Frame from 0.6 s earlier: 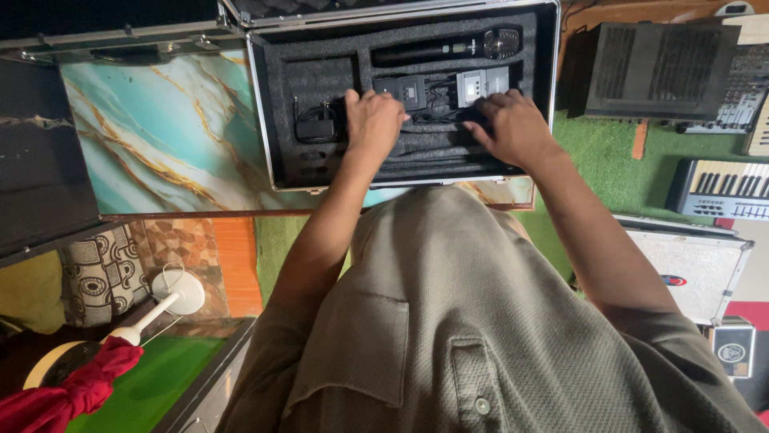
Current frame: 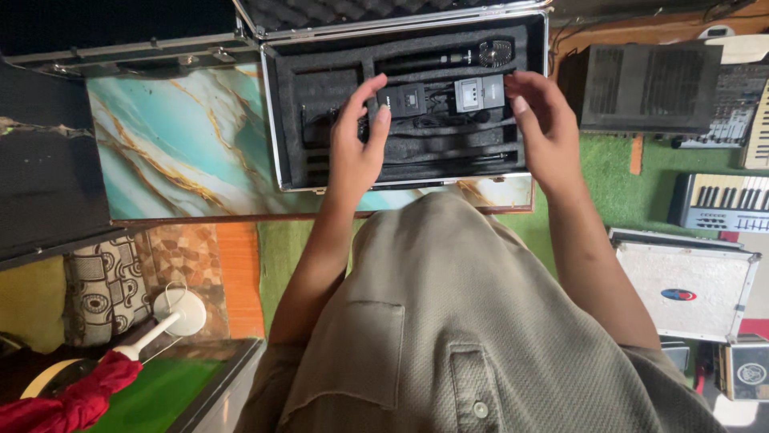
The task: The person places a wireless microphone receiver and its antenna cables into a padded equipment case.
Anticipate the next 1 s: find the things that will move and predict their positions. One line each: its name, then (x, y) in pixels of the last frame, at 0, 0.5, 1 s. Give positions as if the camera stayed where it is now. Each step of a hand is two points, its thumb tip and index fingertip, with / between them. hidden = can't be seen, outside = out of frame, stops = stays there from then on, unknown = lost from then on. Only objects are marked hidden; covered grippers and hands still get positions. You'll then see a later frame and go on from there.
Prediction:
left hand: (386, 111)/(382, 81) (384, 123)/(380, 97) (405, 131)/(385, 157)
right hand: (516, 103)/(515, 78) (531, 122)/(533, 101) (524, 126)/(552, 149)

